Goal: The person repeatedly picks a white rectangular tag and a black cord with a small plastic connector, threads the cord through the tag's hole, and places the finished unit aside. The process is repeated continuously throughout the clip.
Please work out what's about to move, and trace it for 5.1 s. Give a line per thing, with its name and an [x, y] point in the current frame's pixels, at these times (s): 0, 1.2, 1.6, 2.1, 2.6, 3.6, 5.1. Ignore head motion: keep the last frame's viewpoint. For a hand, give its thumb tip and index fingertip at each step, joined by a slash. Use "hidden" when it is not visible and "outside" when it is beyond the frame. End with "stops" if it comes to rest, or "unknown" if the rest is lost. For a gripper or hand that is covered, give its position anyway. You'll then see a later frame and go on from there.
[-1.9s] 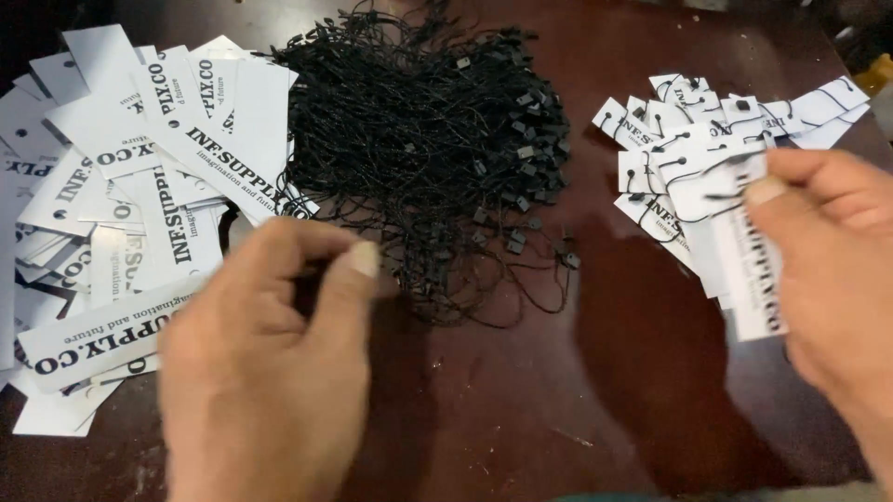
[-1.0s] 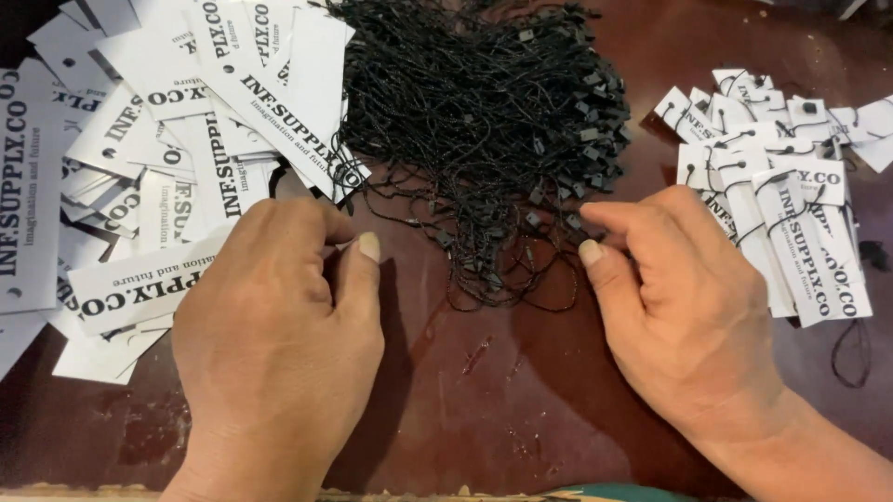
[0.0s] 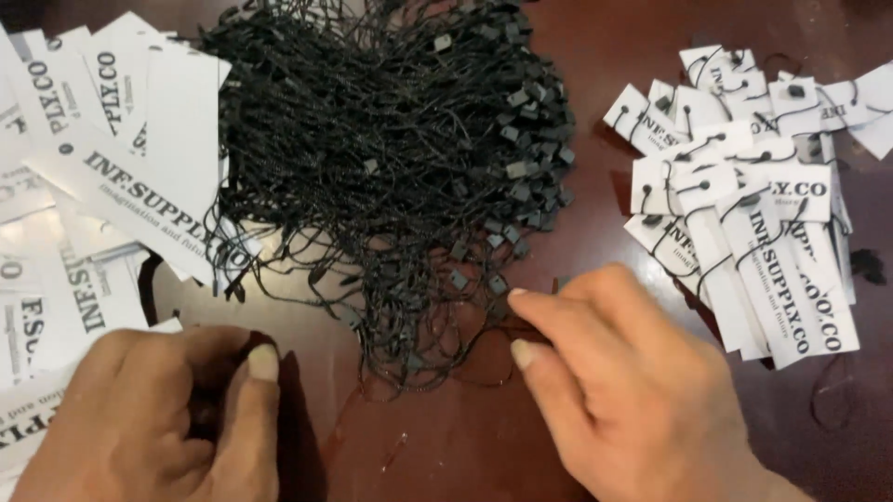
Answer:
white printed rectangular tag: [39, 411] [39, 411] [39, 411] [39, 411] [39, 411] [39, 411] [311, 392]
black cord with plastic connector: [481, 332] [538, 333] [549, 370] [536, 317] [592, 329] [541, 416] [500, 420]
left hand: [273, 345]/[261, 323] [454, 438]/[420, 347] [515, 435]/[528, 307] [394, 326]/[406, 319] [518, 347]/[526, 364] [552, 417]/[487, 424] [342, 335]/[315, 346]
right hand: [543, 322]/[528, 294] [607, 332]/[614, 322] [595, 359]/[579, 345] [624, 327]/[604, 294] [696, 309]/[706, 270] [555, 401]/[506, 401] [484, 366]/[484, 377]

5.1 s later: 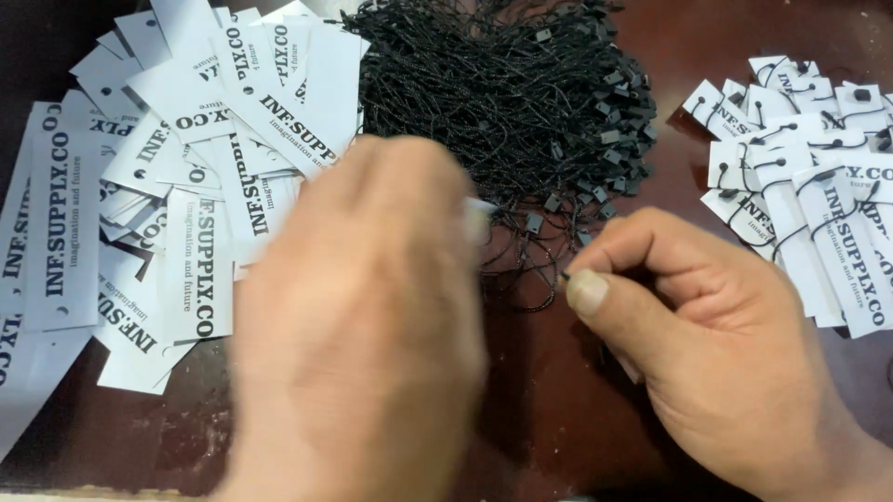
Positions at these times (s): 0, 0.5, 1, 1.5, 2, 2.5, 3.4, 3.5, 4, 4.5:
white printed rectangular tag: [477, 212] [558, 319] [576, 284] [556, 342] [555, 356] [642, 350] [693, 363] [686, 366] [666, 365] [689, 372]
black cord with plastic connector: [593, 328] [596, 328] [590, 279] [577, 267] [577, 265] hidden hidden hidden [626, 267] [635, 257]
left hand: [469, 213]/[442, 225] [588, 274]/[592, 247] [577, 282]/[586, 252] [573, 284]/[577, 255] [571, 289]/[570, 262] [627, 308]/[640, 251] [728, 208]/[730, 171] [711, 214]/[715, 184] [671, 222]/[670, 211] [678, 226]/[676, 232]
right hand: [576, 281]/[575, 292] [600, 265]/[600, 283] [589, 277]/[588, 297] [582, 278]/[580, 294] [581, 284]/[577, 296] [643, 247]/[638, 274] [647, 250]/[641, 264] [646, 253]/[641, 266] [645, 269]/[639, 275] [654, 265]/[644, 267]

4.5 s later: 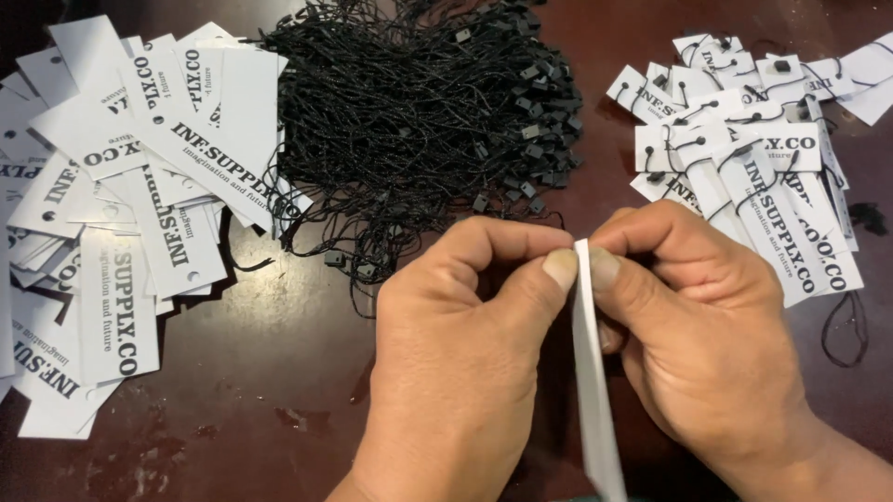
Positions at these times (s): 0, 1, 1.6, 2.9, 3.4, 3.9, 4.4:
white printed rectangular tag: [594, 370] [581, 290] [651, 312] [643, 322] [582, 283] [636, 339] [599, 275]
black cord with plastic connector: [559, 254] [569, 229] [590, 235] [631, 207] [616, 233] [602, 255] [596, 281]
left hand: [585, 222]/[584, 228] [484, 239]/[488, 255] [549, 253]/[541, 241] [589, 247]/[580, 291] [567, 266]/[559, 315] [609, 282]/[569, 319] [587, 305]/[561, 324]
right hand: [583, 259]/[576, 262] [644, 231]/[638, 232] [667, 220]/[664, 238] [614, 285]/[627, 223] [604, 293]/[590, 211] [613, 271]/[590, 246] [596, 293]/[563, 303]

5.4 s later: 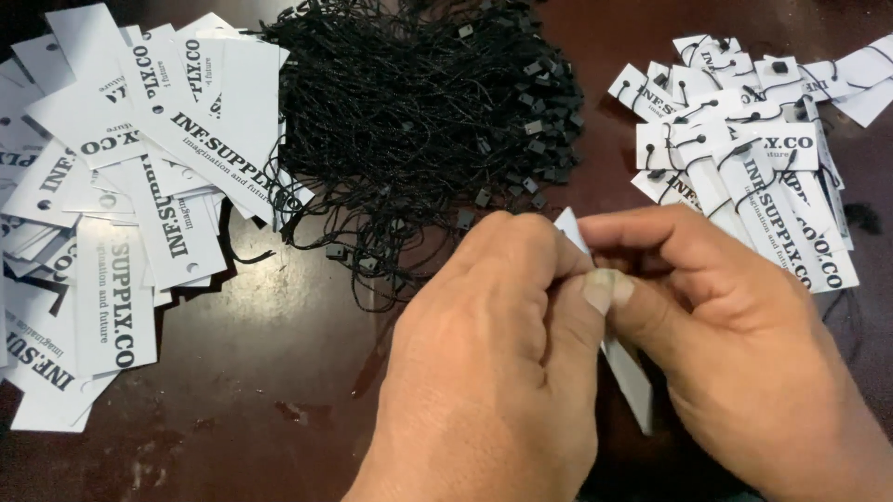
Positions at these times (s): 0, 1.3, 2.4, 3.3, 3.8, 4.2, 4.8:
white printed rectangular tag: [610, 328] [624, 299] [602, 320] [802, 183] stops
black cord with plastic connector: hidden [615, 265] [587, 275] [790, 124] stops
black cord with plastic connector: [559, 219] [559, 219] [559, 219] [559, 219] [527, 237] [541, 235] [585, 222]
left hand: [591, 280]/[570, 295] [579, 313]/[566, 315] [556, 305]/[567, 247] [338, 255]/[342, 240] [354, 262]/[356, 262] [485, 285]/[490, 164] [455, 155]/[461, 169]
right hand: [600, 286]/[577, 237] [623, 277]/[595, 213] [604, 277]/[590, 254] [794, 120]/[838, 54] [556, 245]/[552, 244] [596, 222]/[608, 180] [693, 255]/[673, 249]

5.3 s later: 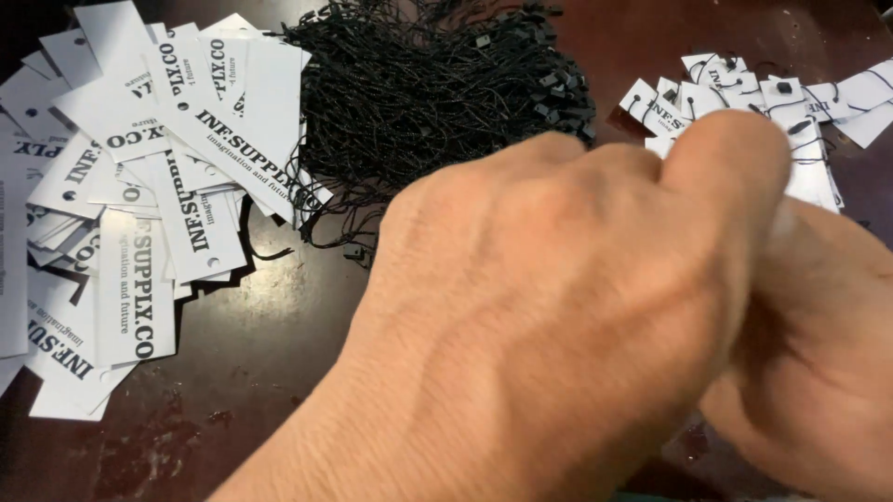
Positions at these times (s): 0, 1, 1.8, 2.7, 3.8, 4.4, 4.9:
black cord with plastic connector: [595, 257] [583, 303] [608, 411] hidden [574, 403] [566, 383] [566, 382]
white printed rectangular tag: [195, 209] [195, 209] [176, 196] [124, 176] [124, 176] [78, 198] [300, 157]
left hand: [628, 329]/[611, 262] [495, 307]/[495, 306] [232, 217]/[135, 213] [262, 208]/[155, 103] [468, 224]/[389, 220] [86, 223]/[59, 249] [225, 202]/[211, 191]
right hand: [712, 216]/[686, 268] [588, 290]/[602, 302] [560, 288]/[561, 291] [615, 243]/[606, 213] [565, 325]/[563, 316] [563, 308]/[556, 316] [579, 289]/[575, 291]

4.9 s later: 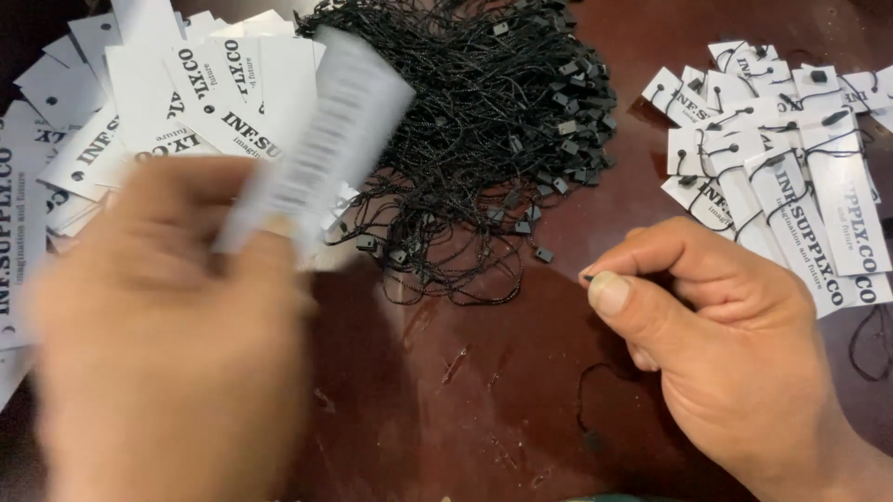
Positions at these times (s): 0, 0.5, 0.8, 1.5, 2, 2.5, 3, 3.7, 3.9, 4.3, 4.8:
black cord with plastic connector: [583, 383] [606, 249] [606, 245] hidden hidden [594, 282] [585, 249] [604, 262] [618, 263] [601, 258] [599, 259]
white printed rectangular tag: [314, 151] [582, 294] [607, 289] [608, 284] [590, 385] [589, 373] [612, 315] [654, 326] [667, 333] [634, 324] [670, 347]
left hand: [239, 196]/[225, 185] [600, 275]/[544, 199] [628, 265]/[541, 159] [614, 302]/[614, 252] [598, 280]/[590, 291] [578, 264]/[553, 274] [545, 199]/[535, 212] [563, 299]/[544, 325] [580, 304]/[573, 321] [583, 295]/[560, 327] [585, 317]/[582, 328]
right hand: [598, 288]/[593, 289] [613, 248]/[603, 253] [615, 252]/[624, 252] [614, 264]/[610, 281] [605, 297]/[593, 302] [608, 287]/[586, 309] [651, 237]/[635, 249] [641, 248]/[615, 274] [649, 240]/[630, 242] [615, 284]/[590, 273] [653, 277]/[594, 272]

